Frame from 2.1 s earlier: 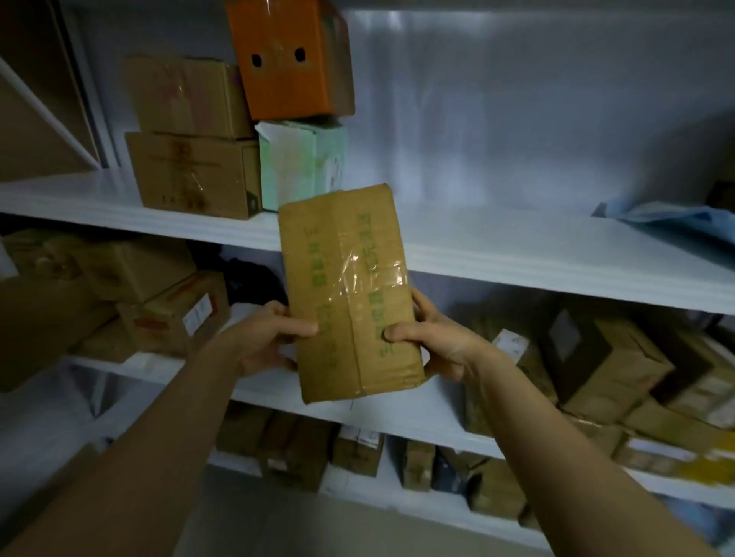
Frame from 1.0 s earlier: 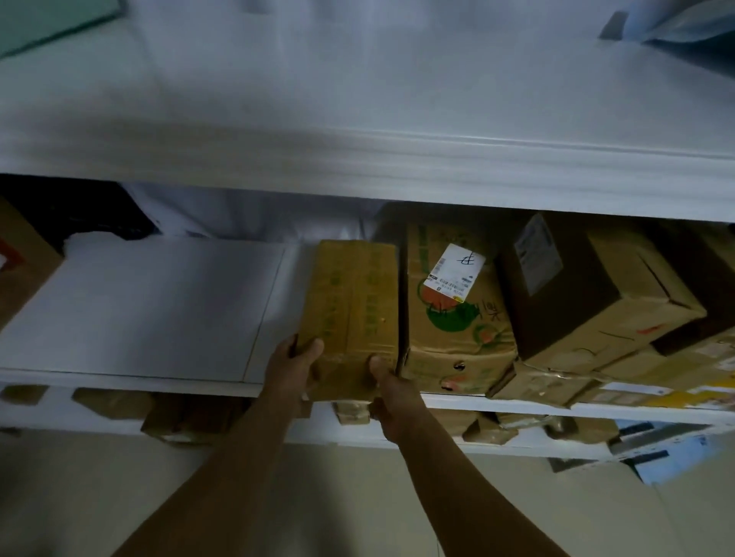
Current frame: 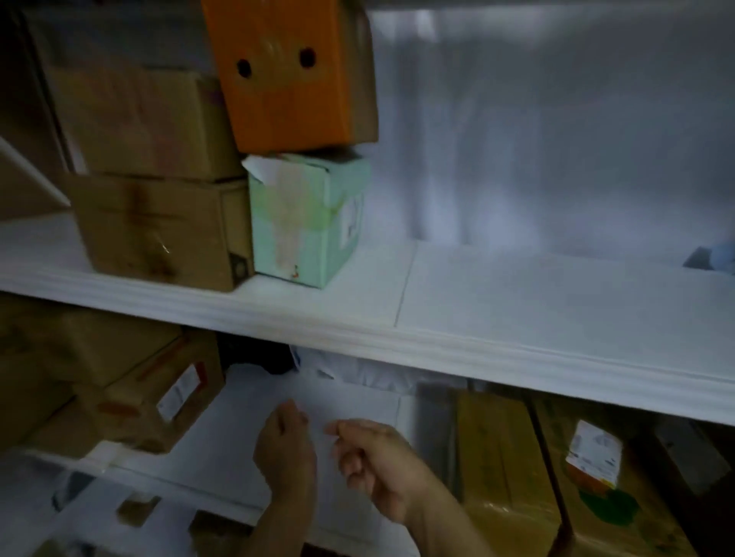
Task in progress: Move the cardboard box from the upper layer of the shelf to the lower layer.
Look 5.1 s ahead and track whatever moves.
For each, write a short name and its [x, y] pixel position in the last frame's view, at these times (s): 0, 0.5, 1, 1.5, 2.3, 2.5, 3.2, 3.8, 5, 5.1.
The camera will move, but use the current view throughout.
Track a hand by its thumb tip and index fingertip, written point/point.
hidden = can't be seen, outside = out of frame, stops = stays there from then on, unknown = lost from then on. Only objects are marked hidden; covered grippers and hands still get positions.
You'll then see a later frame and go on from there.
orange box with two holes: [292, 69] [292, 69] [302, 78] [345, 60] [260, 537] outside [661, 519] [683, 486] [668, 477] [668, 477]
left hand: [282, 401]/[307, 416] [192, 79]/[189, 73] outside outside outside/[210, 508] outside [616, 458]/[592, 472] [617, 426]/[592, 442] [242, 292]/[245, 315] [243, 239]/[260, 252]
right hand: [342, 430]/[327, 432] [366, 128]/[356, 134] [371, 60]/[350, 86] [431, 75]/[400, 89] outside/[394, 537] outside outside/[710, 548] outside/[705, 507] [375, 287]/[354, 286] [376, 257]/[363, 260]

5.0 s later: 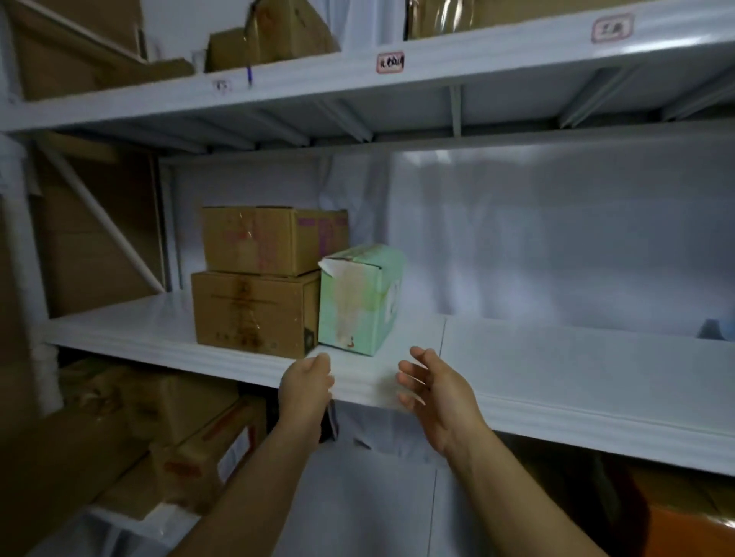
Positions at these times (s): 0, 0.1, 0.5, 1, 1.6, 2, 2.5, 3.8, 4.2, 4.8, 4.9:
mint green box: [359, 299] [359, 299] [367, 297] [399, 307] [423, 281] [334, 411] outside [562, 498] [544, 475] stops
left hand: [325, 356]/[328, 373] [327, 319]/[338, 328] [340, 252]/[323, 257] [391, 269]/[389, 253] [408, 322]/[405, 313] [286, 391]/[295, 401] outside [515, 486]/[508, 483] [477, 498]/[472, 502] [267, 347]/[271, 362] [247, 315]/[252, 326]
right hand: [422, 353]/[406, 352] [421, 330]/[410, 332] [400, 274]/[393, 279] [422, 249]/[431, 277] [431, 345]/[471, 342] [347, 513]/[417, 441] outside [589, 517]/[583, 551] [541, 534]/[533, 540] [362, 345]/[345, 349] [352, 318]/[338, 323]

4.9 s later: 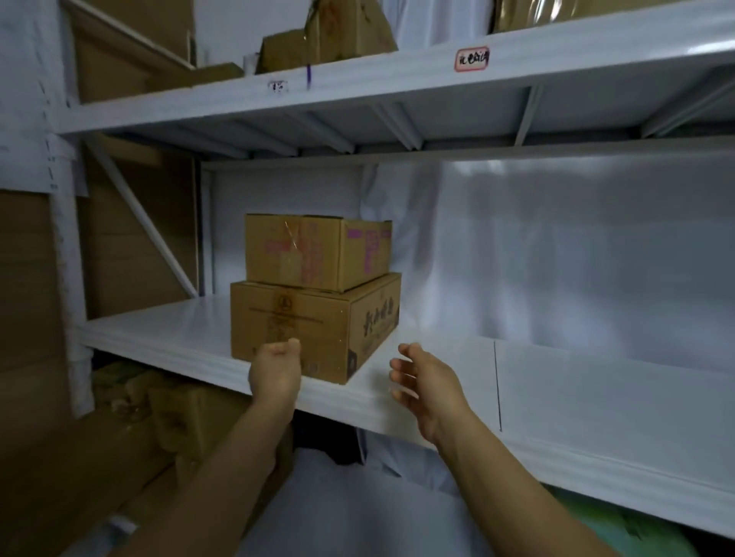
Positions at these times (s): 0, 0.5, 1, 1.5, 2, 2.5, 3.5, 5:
brown box with pink and purple print: [317, 251] [314, 262] [334, 267] [359, 287] [381, 377] [364, 533] [314, 554] [311, 538]
left hand: [290, 334]/[295, 346] [269, 235]/[249, 246] [263, 215]/[268, 235] [251, 243]/[296, 270] [269, 416]/[296, 417] outside [272, 550]/[259, 555] [244, 319]/[222, 323]
right hand: [410, 347]/[393, 351] [365, 245]/[360, 251] [404, 228]/[378, 261] [420, 298]/[405, 311] [431, 543]/[414, 485] outside outside [364, 317]/[346, 324]

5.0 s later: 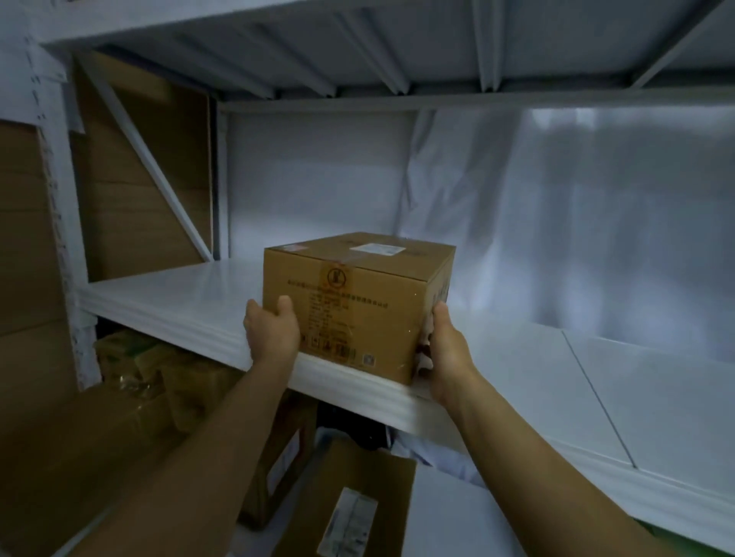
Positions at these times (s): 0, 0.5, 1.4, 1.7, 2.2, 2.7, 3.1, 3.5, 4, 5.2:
brown box with pink and purple print: [350, 505] [350, 505] [350, 505] [350, 505] [350, 505] [350, 505] [350, 505] [350, 505] [350, 505] [368, 489]
large brown box with round logos and pink sticker: [358, 304] [397, 325] hidden hidden hidden outside outside outside outside outside
left hand: [281, 296]/[251, 298] [266, 270]/[291, 290] outside outside outside outside outside outside outside [339, 539]/[309, 552]
right hand: [441, 302]/[413, 309] [511, 303]/[448, 324] outside unknown

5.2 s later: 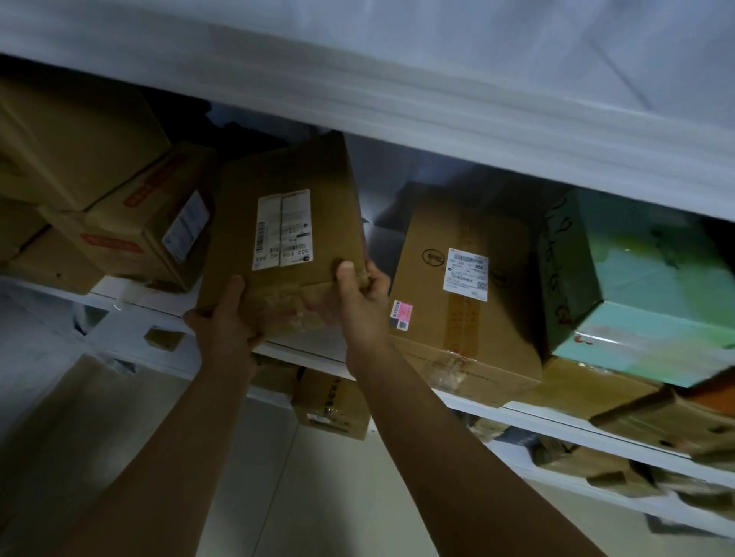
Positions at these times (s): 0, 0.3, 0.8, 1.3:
brown box with pink and purple print: [285, 239] [391, 245] [476, 271] [483, 271]
left hand: [241, 281]/[215, 298] [351, 266]/[320, 277] [450, 268]/[415, 259] [455, 265]/[425, 265]
right hand: [336, 259]/[358, 257] [454, 259]/[473, 263] [520, 323]/[525, 324] [555, 360]/[550, 346]

